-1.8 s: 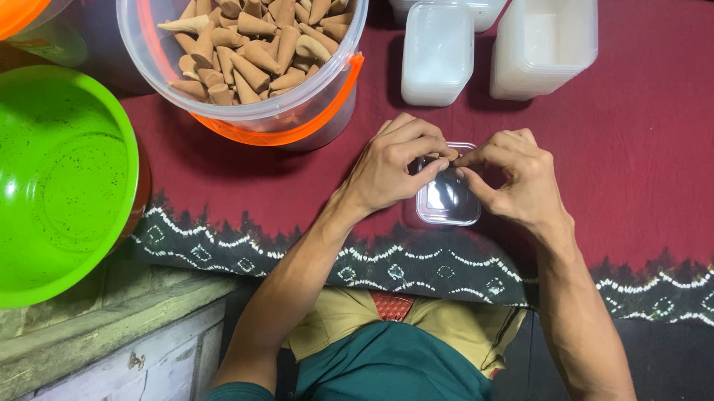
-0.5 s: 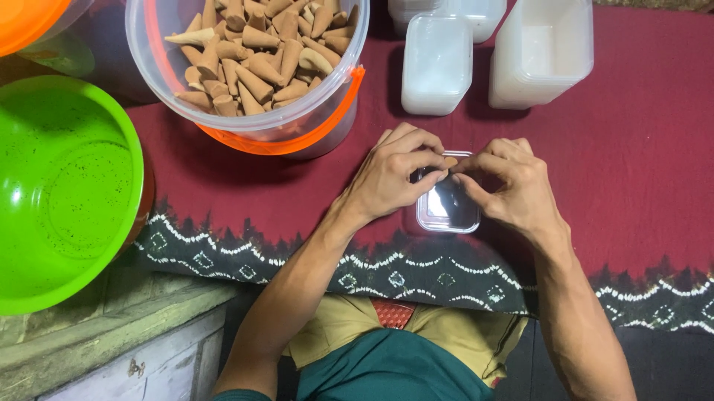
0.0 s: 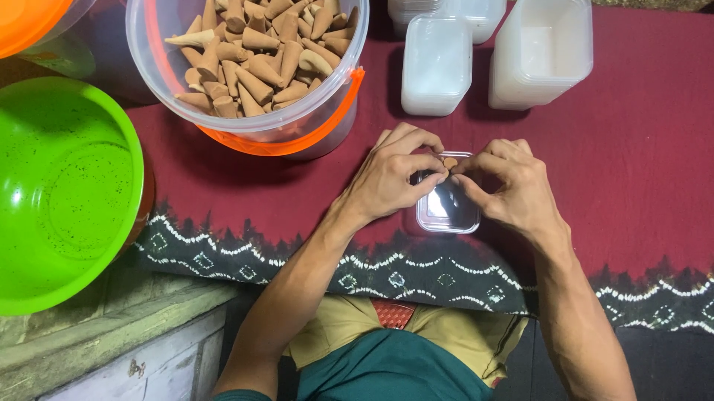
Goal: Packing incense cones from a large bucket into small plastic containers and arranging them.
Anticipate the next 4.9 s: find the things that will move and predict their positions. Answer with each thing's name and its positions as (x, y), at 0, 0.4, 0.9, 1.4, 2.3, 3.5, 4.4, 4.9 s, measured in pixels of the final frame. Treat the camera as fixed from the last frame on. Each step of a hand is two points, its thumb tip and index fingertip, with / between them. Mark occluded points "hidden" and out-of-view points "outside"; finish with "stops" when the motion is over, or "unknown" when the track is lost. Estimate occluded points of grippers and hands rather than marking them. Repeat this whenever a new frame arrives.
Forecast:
left hand: (439, 178)/(440, 174) (439, 181)/(440, 176) (439, 182)/(440, 176) (438, 180)/(439, 175) (439, 182)/(440, 174) (437, 182)/(436, 174) (144, 10)/(142, 2) (217, 26)/(194, 14)
right hand: (459, 178)/(461, 175) (457, 178)/(462, 175) (458, 180)/(461, 174) (456, 182)/(460, 175) (454, 180)/(462, 173) (451, 181)/(460, 175) (421, 108)/(428, 103) (230, 21)/(228, 2)

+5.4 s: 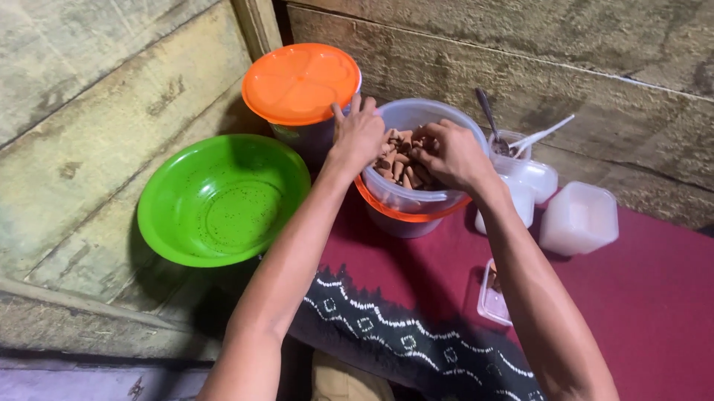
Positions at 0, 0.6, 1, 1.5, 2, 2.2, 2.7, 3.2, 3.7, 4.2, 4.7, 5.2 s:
pale tan incense cone: hidden (418, 129) (423, 123) (467, 131) (556, 263) (552, 280) (538, 289) (539, 288) (535, 290) (530, 290) (528, 291) (522, 292)
left hand: (391, 133)/(376, 133) (415, 128)/(418, 122) (416, 127)/(422, 116) (457, 133)/(460, 129) (542, 268)/(549, 259) (537, 281)/(542, 273) (512, 258)/(516, 251) (513, 310)/(531, 248) (502, 329)/(531, 258) (499, 330)/(531, 264) (497, 331)/(526, 256) (499, 332)/(518, 257)
right hand: (419, 152)/(415, 138) (426, 130)/(424, 117) (430, 124)/(427, 109) (468, 133)/(471, 124) (557, 274)/(560, 257) (555, 291)/(557, 273) (544, 300)/(546, 280) (534, 295)/(537, 280) (530, 295)/(534, 281) (525, 295)/(528, 283) (524, 295)/(527, 282) (519, 296)/(522, 284)

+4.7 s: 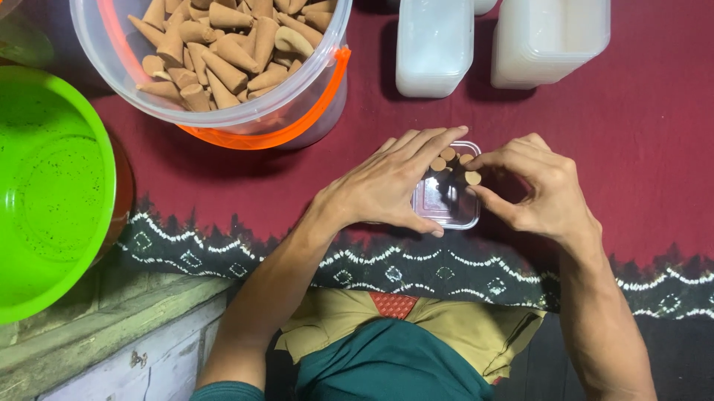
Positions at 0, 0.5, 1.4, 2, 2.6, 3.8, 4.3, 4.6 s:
pale tan incense cone: (472, 178) (466, 179) (482, 172) (492, 176) (476, 178) (473, 179) (470, 181) (465, 182)
left hand: (438, 241)/(463, 128) (441, 242)/(454, 130) (441, 241)/(454, 134) (440, 241)/(454, 136) (441, 240)/(453, 137) (437, 241)/(445, 128) (435, 243)/(448, 137) (435, 244)/(448, 138)
right hand: (467, 187)/(469, 167) (461, 187)/(464, 168) (477, 177)/(481, 160) (477, 176)/(497, 172) (475, 187)/(476, 177) (476, 183)/(477, 177) (480, 181)/(471, 174) (471, 186)/(470, 179)

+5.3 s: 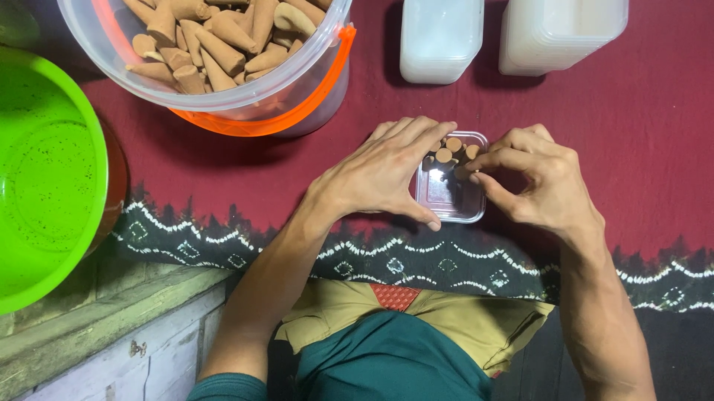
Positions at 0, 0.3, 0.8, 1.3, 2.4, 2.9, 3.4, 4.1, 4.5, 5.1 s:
pale tan incense cone: (464, 172) (463, 171) (462, 170) (461, 170) (487, 163) (481, 163) (481, 164) (480, 164) (474, 167) (485, 160)
left hand: (438, 234)/(453, 126) (438, 234)/(452, 127) (439, 233)/(453, 125) (437, 234)/(453, 126) (462, 202)/(468, 126) (468, 163)/(477, 152) (470, 160)/(474, 154) (456, 139)/(451, 140) stops
right hand: (471, 175)/(468, 168) (473, 171)/(473, 166) (471, 172)/(473, 165) (469, 174)/(470, 164) (508, 154)/(515, 145) (494, 169)/(500, 161) (476, 178)/(479, 149) (475, 169)/(475, 154) (465, 174)/(470, 157) (475, 171)/(480, 146)

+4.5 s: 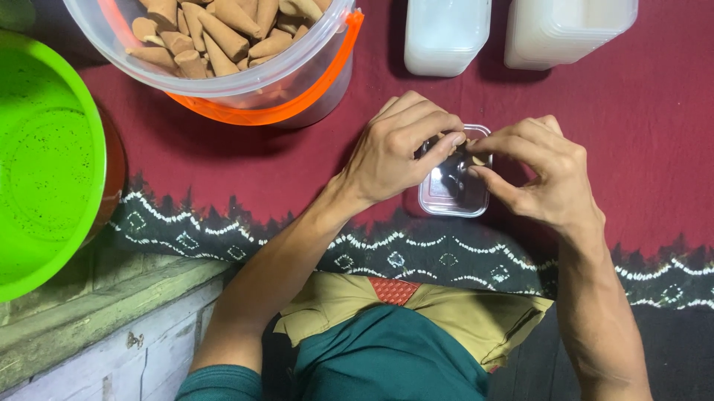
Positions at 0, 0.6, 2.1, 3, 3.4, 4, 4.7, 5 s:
pale tan incense cone: (477, 160) (488, 154) (472, 161) (466, 154) (466, 154) (464, 153) stops
right hand: (468, 167)/(474, 150) (478, 165)/(484, 139) (467, 171)/(469, 153) (468, 165)/(470, 145) (471, 165)/(471, 147) (470, 161)/(467, 143) (479, 159)/(479, 148) (490, 158)/(482, 153)

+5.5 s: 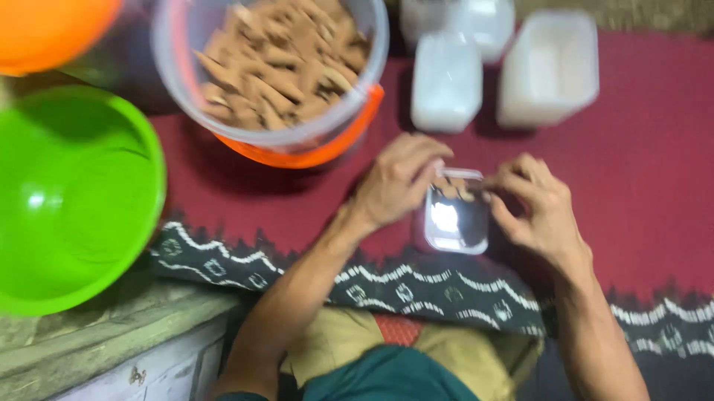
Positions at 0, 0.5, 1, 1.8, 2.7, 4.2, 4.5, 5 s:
pale curved incense cone: (332, 78) (332, 78) hidden hidden (313, 21) (493, 191) (486, 203) (485, 201)
left hand: (439, 160)/(449, 151) (432, 160)/(441, 144) (225, 27)/(226, 16) (267, 63)/(268, 63) (278, 64)/(270, 47) (481, 188)/(487, 181) (480, 192)/(484, 186) (480, 196)/(484, 191)
right hand: (486, 196)/(483, 188) (486, 166)/(480, 166) (335, 33)/(330, 25) (325, 89)/(326, 62) (308, 4)/outside (495, 206)/(503, 183) (484, 214)/(485, 187) (485, 208)/(483, 188)

